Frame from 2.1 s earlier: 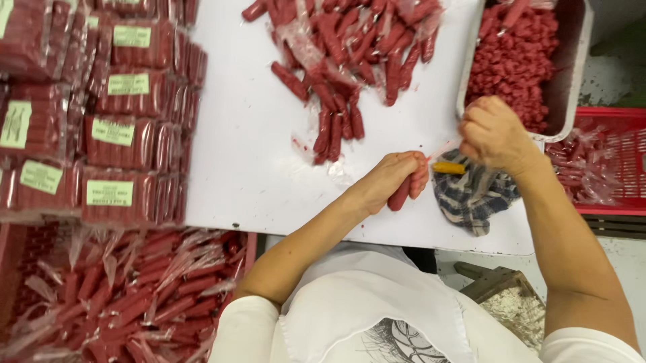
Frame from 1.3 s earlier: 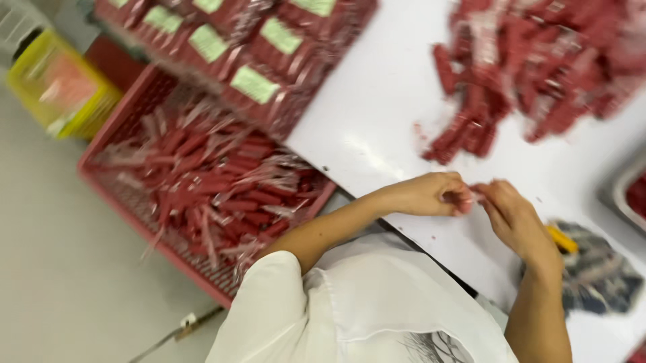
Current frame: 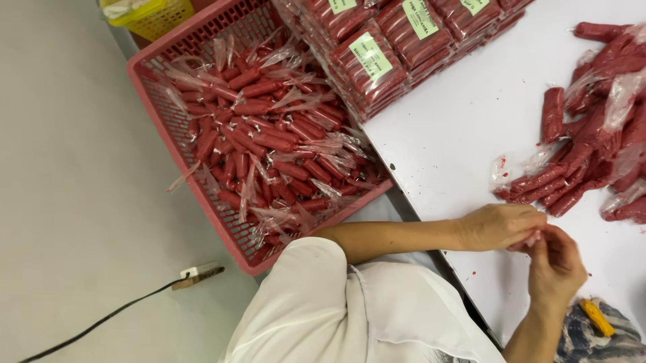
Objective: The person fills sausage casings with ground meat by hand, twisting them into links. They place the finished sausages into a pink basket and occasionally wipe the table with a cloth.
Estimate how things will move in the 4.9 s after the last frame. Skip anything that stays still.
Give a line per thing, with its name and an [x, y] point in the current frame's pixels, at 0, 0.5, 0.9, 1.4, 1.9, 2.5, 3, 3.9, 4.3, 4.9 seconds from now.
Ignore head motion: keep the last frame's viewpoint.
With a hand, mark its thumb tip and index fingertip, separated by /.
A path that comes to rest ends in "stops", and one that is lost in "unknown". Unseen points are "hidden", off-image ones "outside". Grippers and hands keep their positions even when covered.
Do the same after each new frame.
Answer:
red sausage in clear casing: [527, 240] [521, 261] [510, 252] [387, 172] hidden hidden hidden hidden hidden hidden
red sausage in clear casing: hidden hidden hidden [507, 184] [555, 261] [516, 226] [504, 297] [496, 244] [498, 266] [539, 252]
left hand: [536, 231]/[534, 232] [525, 270]/[536, 261] [526, 257]/[526, 255] [394, 179]/[388, 178] [571, 247]/[573, 254] [518, 235]/[517, 227] [546, 290]/[541, 306] [538, 240]/[528, 254] [553, 276]/[542, 282] [526, 252]/[529, 257]
right hand: [537, 235]/[545, 226] [542, 249]/[535, 252] [601, 258]/[597, 261] [527, 185]/[535, 175] [556, 284]/[567, 255] [542, 229]/[537, 221] [622, 239]/[608, 238] [538, 244]/[543, 250] outside [562, 270]/[559, 265]

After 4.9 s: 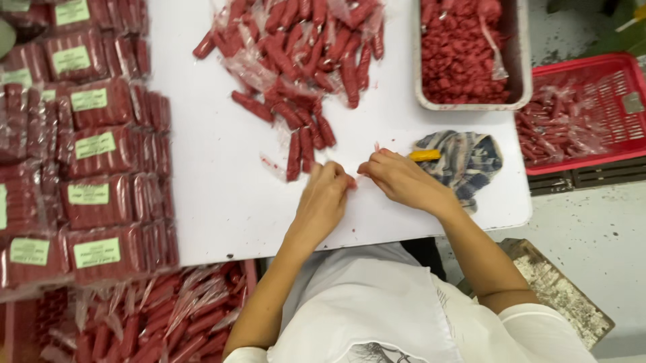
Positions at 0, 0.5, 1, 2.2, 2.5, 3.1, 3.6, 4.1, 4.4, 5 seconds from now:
red sausage in clear casing: [348, 183] [328, 200] [339, 199] [367, 177] [271, 229] hidden hidden hidden hidden hidden
red sausage in clear casing: hidden hidden hidden hidden hidden [294, 149] [327, 182] [365, 169] [374, 175] [304, 181]
left hand: [345, 191]/[350, 190] [329, 185]/[326, 178] [336, 185]/[333, 184] [370, 175]/[371, 173] [277, 219]/[280, 214] [303, 159]/[279, 135] [330, 153]/[342, 158] [373, 137]/[367, 150] [388, 147]/[380, 158] [302, 189]/[306, 186]
right hand: [367, 176]/[364, 174] [345, 181]/[330, 180] [343, 187]/[339, 182] [381, 146]/[379, 149] [298, 142]/[287, 138] [305, 129]/[303, 129] [336, 159]/[313, 137] [374, 146]/[389, 139] [433, 106]/[437, 108] [322, 170]/[316, 168]

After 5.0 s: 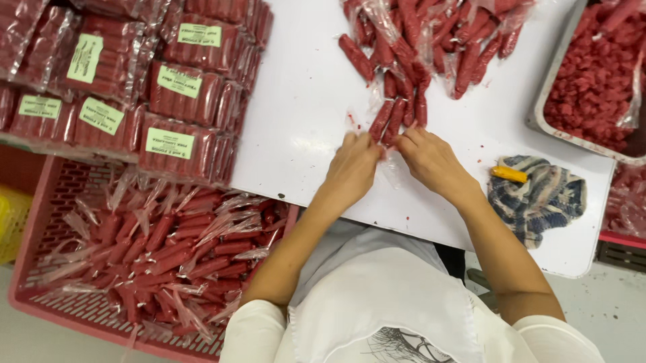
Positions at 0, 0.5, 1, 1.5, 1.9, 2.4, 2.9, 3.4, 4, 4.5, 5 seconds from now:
red sausage in clear casing: [380, 153] [380, 152] [388, 162] [371, 178] [409, 178] hidden hidden hidden hidden hidden hidden
red sausage in clear casing: [395, 121] [395, 121] [395, 121] [395, 121] [395, 121] [395, 121] [453, 205] [392, 174] [450, 167] [418, 168] [415, 169]
left hand: [374, 160]/[377, 158] [393, 154]/[392, 144] [388, 150]/[384, 150] [370, 162]/[373, 161] [408, 175]/[414, 173] [238, 216]/[232, 212] [487, 182]/[486, 195] [398, 147]/[415, 151] [426, 166]/[430, 155] [425, 155]/[424, 151] [404, 160]/[405, 160]
right hand: [402, 149]/[398, 144] [407, 151]/[395, 150] [390, 149]/[389, 138] [375, 165]/[372, 157] [421, 159]/[420, 160] [394, 161]/[403, 160] [490, 175]/[497, 176] [446, 130]/[434, 103] [439, 171]/[426, 175] [435, 154]/[429, 160] [416, 165]/[412, 160]

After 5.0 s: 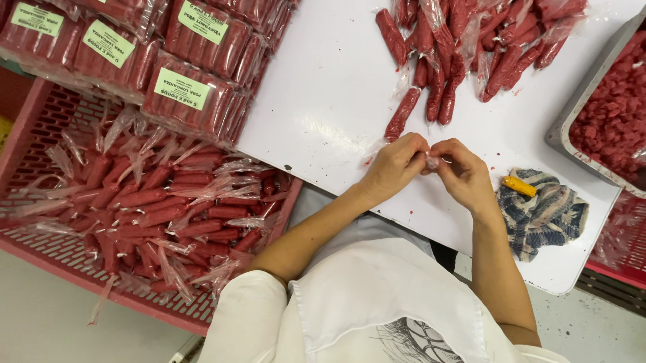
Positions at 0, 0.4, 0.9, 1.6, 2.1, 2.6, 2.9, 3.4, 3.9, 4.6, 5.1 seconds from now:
red sausage in clear casing: [428, 164] [455, 182] [409, 182] hidden hidden hidden hidden hidden hidden hidden hidden
red sausage in clear casing: [403, 114] [403, 114] [403, 114] [432, 163] [395, 170] [477, 156] [487, 202] [451, 148] [404, 145] [427, 180] [412, 163]
left hand: [422, 153]/[424, 153] [458, 175]/[460, 176] [421, 177]/[422, 174] [440, 171]/[435, 171] [410, 151]/[417, 163] [489, 156]/[475, 168] [532, 191]/[525, 197] [463, 149]/[460, 149] [416, 155]/[414, 147] [440, 163]/[442, 162] [415, 154]/[420, 158]
right hand: [433, 161]/[430, 155] [461, 168]/[462, 168] [456, 143]/[457, 149] [463, 164]/[459, 151] [463, 148]/[449, 116] [482, 161]/[492, 165] [566, 183]/[579, 182] [512, 148]/[517, 120] [424, 164]/[423, 162] [446, 166]/[448, 159] [423, 155]/[420, 151]

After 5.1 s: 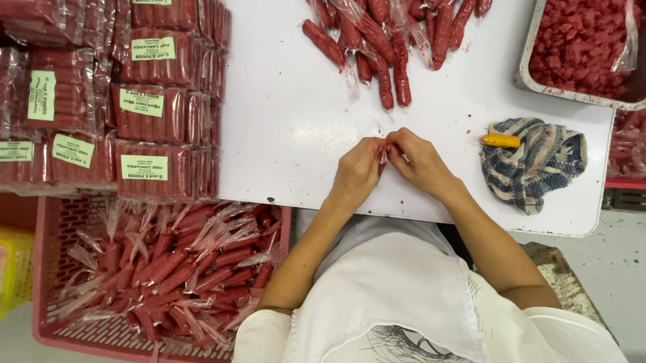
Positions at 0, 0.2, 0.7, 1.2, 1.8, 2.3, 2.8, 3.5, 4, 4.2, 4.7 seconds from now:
red sausage in clear casing: [383, 157] [387, 168] [408, 161] hidden hidden hidden hidden hidden hidden hidden hidden
red sausage in clear casing: [402, 86] [402, 86] [402, 86] [399, 87] [409, 150] [460, 159] [482, 173] [405, 139] [415, 123] [413, 123] [398, 163]
left hand: [378, 150]/[383, 152] [399, 164]/[397, 159] [416, 157]/[414, 157] [349, 173]/[353, 159] [415, 154]/[413, 147] [482, 139]/[483, 149] [521, 150]/[511, 158] [418, 112]/[426, 121] [392, 140]/[389, 135] [403, 140]/[406, 134] [403, 149]/[401, 146]
right hand: [388, 146]/[384, 143] [400, 142]/[395, 145] [441, 115]/[443, 114] [400, 107]/[407, 94] [424, 144]/[412, 133] [494, 161]/[493, 125] [518, 149]/[519, 144] [449, 112]/[423, 81] [404, 152]/[402, 148] [417, 145]/[417, 141] [411, 143]/[406, 145]

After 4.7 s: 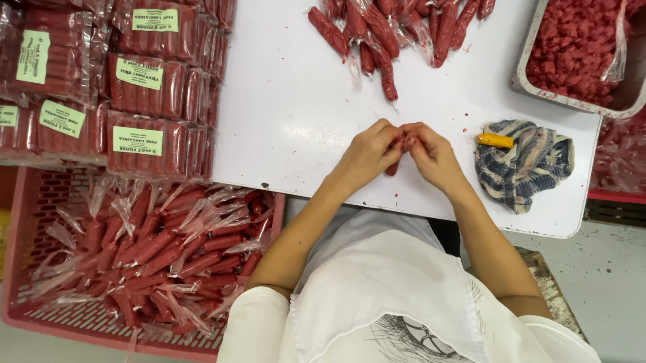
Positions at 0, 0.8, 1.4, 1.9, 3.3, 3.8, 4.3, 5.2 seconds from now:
red sausage in clear casing: [395, 157] [402, 157] [376, 131] [239, 201] hidden hidden hidden hidden
red sausage in clear casing: [328, 31] [328, 31] [328, 31] [328, 31] [396, 144] [489, 141] [479, 137] [390, 126]
left hand: [400, 144]/[398, 141] [397, 135]/[398, 138] [381, 128]/[381, 127] [259, 203]/[250, 205] [407, 123]/[419, 136] [517, 121]/[507, 128] [513, 107]/[502, 121] [398, 128]/[399, 120]
right hand: [409, 139]/[403, 141] [410, 135]/[402, 130] [390, 111]/[389, 117] [360, 56]/[364, 54] [444, 113]/[422, 90] [507, 125]/[518, 126] [562, 67]/[572, 74] [412, 134]/[413, 138]

